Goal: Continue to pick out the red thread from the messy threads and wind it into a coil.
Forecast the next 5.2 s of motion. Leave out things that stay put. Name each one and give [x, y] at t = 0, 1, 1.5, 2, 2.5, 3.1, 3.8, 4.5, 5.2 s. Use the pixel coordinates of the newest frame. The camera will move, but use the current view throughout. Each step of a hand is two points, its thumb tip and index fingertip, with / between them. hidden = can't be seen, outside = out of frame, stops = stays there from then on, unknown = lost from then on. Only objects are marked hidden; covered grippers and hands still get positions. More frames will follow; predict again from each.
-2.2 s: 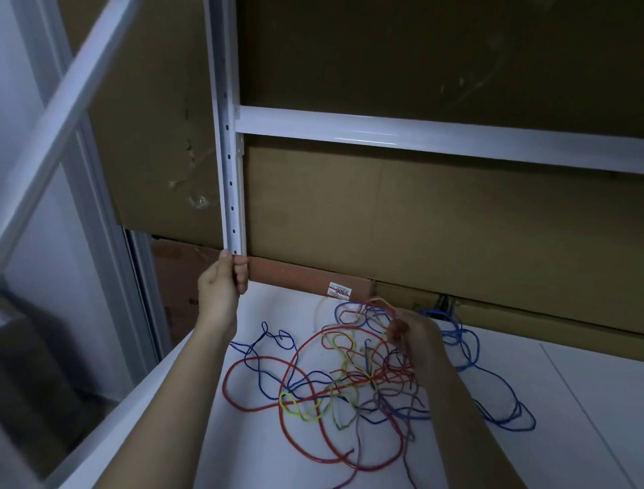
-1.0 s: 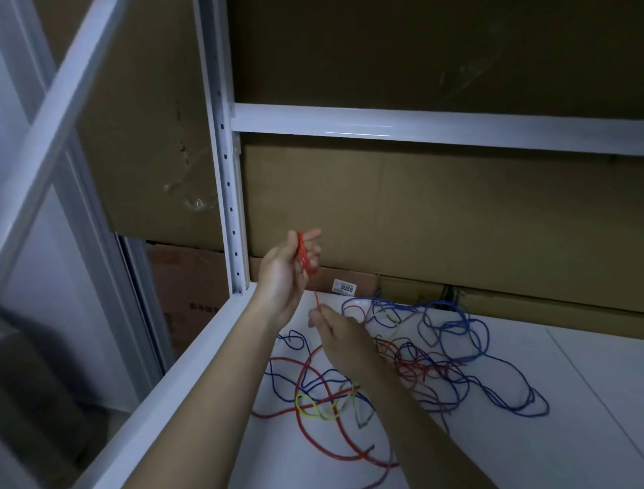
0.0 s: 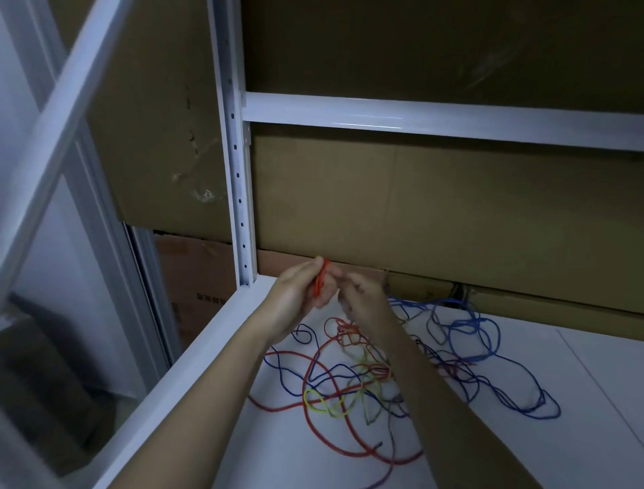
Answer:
thin orange-red thread: [320, 277] [359, 309] [342, 267] [346, 270] [368, 300] [350, 313] [330, 286] [351, 287] [323, 281]
left hand: [319, 257]/[341, 277] [358, 300]/[348, 328] [336, 244]/[338, 269] [339, 248]/[357, 249] [382, 314]/[368, 317] [360, 314]/[353, 332] [340, 282]/[339, 301] [359, 282]/[361, 308] [324, 270]/[338, 266]
right hand: [336, 272]/[335, 297] [373, 307]/[367, 305] [396, 285]/[386, 285] [389, 330]/[381, 317] [400, 321]/[391, 318] [394, 315]/[383, 309] [421, 307]/[415, 291] [389, 275]/[377, 281] [348, 331]/[332, 309]

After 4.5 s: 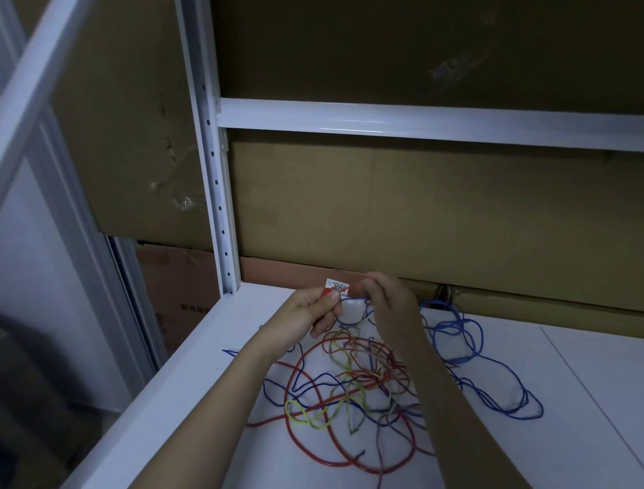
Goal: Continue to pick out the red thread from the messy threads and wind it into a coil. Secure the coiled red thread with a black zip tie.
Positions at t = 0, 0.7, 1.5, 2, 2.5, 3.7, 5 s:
thin orange-red thread: [329, 293] [301, 288] [329, 338] [443, 414] outside outside outside
left hand: [336, 289]/[339, 315] [302, 277]/[317, 273] [327, 302]/[334, 355] [431, 365]/[438, 414] outside outside outside
right hand: [368, 280]/[355, 287] [328, 339]/[312, 317] [338, 325]/[333, 322] [458, 409]/[447, 401] outside outside outside

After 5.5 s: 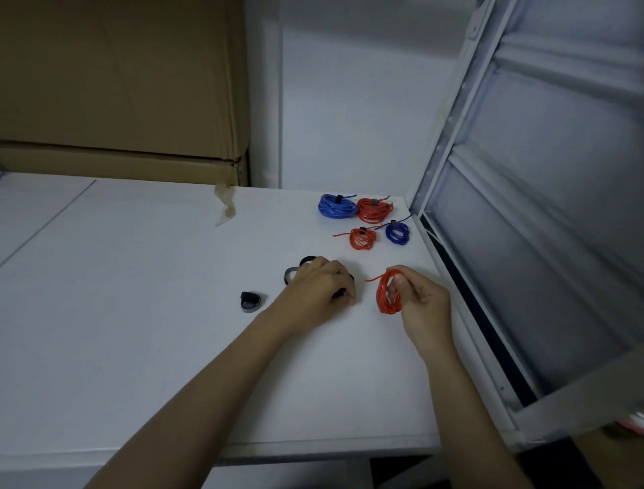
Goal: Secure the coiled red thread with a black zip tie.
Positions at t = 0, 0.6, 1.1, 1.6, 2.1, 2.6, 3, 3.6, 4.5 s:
thin orange-red thread: [388, 291] [427, 288] [379, 254] [340, 235] [342, 234] [344, 240] [339, 244] [337, 245] [342, 243]
black strap tie: [372, 304] [398, 303] [363, 250] [333, 214] [340, 214] [347, 231] [331, 219] [329, 216] [333, 220]
left hand: [351, 296]/[356, 294] [399, 294]/[406, 288] [358, 242]/[361, 242] [330, 208]/[329, 216] [334, 215]/[342, 207] [336, 222]/[339, 218] [331, 203]/[328, 212] [323, 194]/[320, 200] [331, 205]/[335, 199]
right hand: [398, 277]/[389, 272] [438, 276]/[430, 269] [390, 242]/[381, 231] [348, 221]/[338, 212] [353, 223]/[343, 209] [355, 227]/[344, 217] [348, 229]/[337, 223] [345, 230]/[337, 221] [351, 228]/[341, 222]

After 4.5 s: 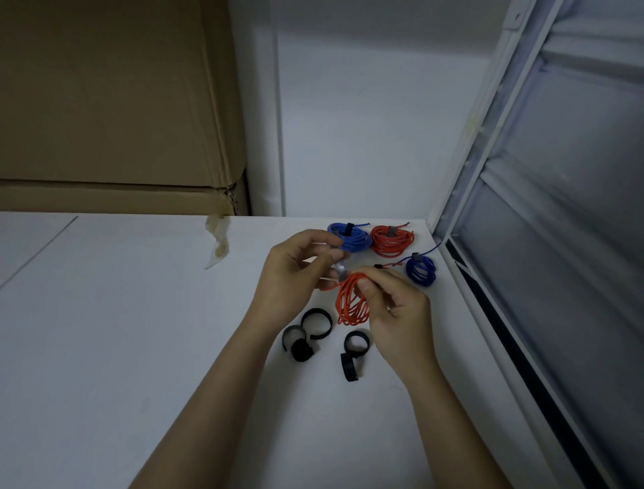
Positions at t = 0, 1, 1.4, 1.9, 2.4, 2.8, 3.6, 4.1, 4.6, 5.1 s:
thin orange-red thread: [352, 299] [344, 287] [350, 296] [345, 293] [345, 297] [348, 299] [341, 298] [343, 300] [342, 299] [348, 297]
black strap tie: [340, 271] [350, 258] [356, 265] [352, 266] [351, 269] [364, 274] [348, 291] [347, 278] [347, 281] [355, 274]
left hand: [336, 253]/[342, 246] [342, 272]/[348, 250] [346, 278]/[354, 258] [343, 273]/[348, 254] [346, 266]/[350, 251] [348, 269]/[362, 256] [351, 282]/[357, 270] [348, 290]/[354, 270] [352, 294]/[351, 263] [356, 279]/[362, 273]
right hand: [364, 280]/[351, 273] [362, 281]/[361, 257] [361, 278]/[362, 266] [365, 279]/[361, 261] [360, 281]/[357, 267] [362, 284]/[360, 272] [358, 284]/[358, 267] [356, 282]/[356, 271] [359, 284]/[353, 275] [365, 280]/[363, 273]

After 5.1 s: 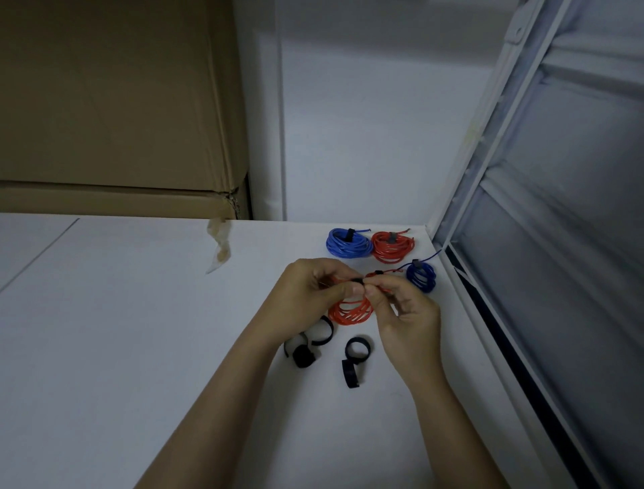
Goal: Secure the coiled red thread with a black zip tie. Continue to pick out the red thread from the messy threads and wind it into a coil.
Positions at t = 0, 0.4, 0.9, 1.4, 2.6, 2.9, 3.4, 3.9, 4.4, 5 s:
thin orange-red thread: [351, 305] [375, 303] [416, 318] [425, 321] hidden hidden hidden hidden hidden hidden
black strap tie: [358, 282] [380, 282] [420, 310] [423, 310] hidden hidden hidden hidden hidden hidden
left hand: [358, 286]/[365, 281] [364, 284]/[365, 273] [346, 285]/[345, 272] [210, 302]/[205, 294] outside outside outside outside outside outside
right hand: [367, 288]/[366, 281] [390, 289]/[386, 278] [395, 315]/[415, 306] [305, 283]/[312, 270] outside outside outside outside outside outside

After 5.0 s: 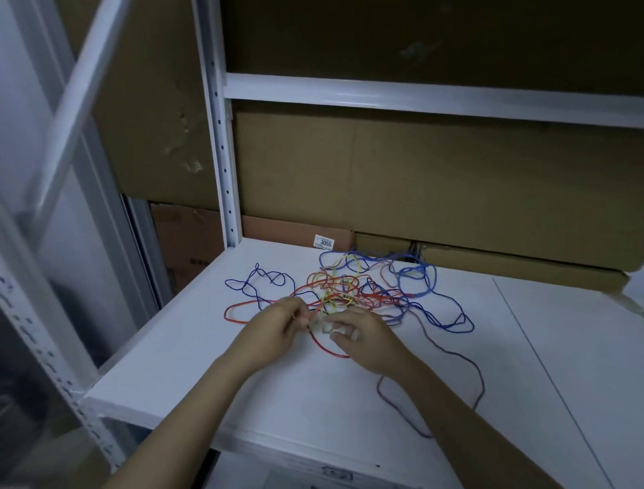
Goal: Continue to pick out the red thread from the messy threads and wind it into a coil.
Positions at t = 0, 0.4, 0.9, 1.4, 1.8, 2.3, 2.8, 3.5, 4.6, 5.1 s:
thick red cord: [314, 333] [325, 275] [338, 293] [356, 278] [312, 332] [316, 337] [319, 340] [316, 339] [294, 321] [293, 320]
left hand: [299, 316]/[306, 322] [300, 236]/[297, 232] [309, 198]/[313, 216] [298, 161]/[312, 168] [292, 163]/[307, 170] [307, 209]/[324, 207] [299, 220]/[316, 253] [291, 236]/[292, 252] [270, 202]/[295, 207] [280, 213]/[293, 218]
right hand: [331, 330]/[323, 317] [321, 279]/[308, 285] [348, 202]/[336, 208] [361, 200]/[343, 212] [365, 188]/[361, 189] [309, 263]/[306, 256] [321, 213]/[309, 211] [293, 276]/[294, 281] [280, 273]/[280, 273] [276, 273]/[283, 281]

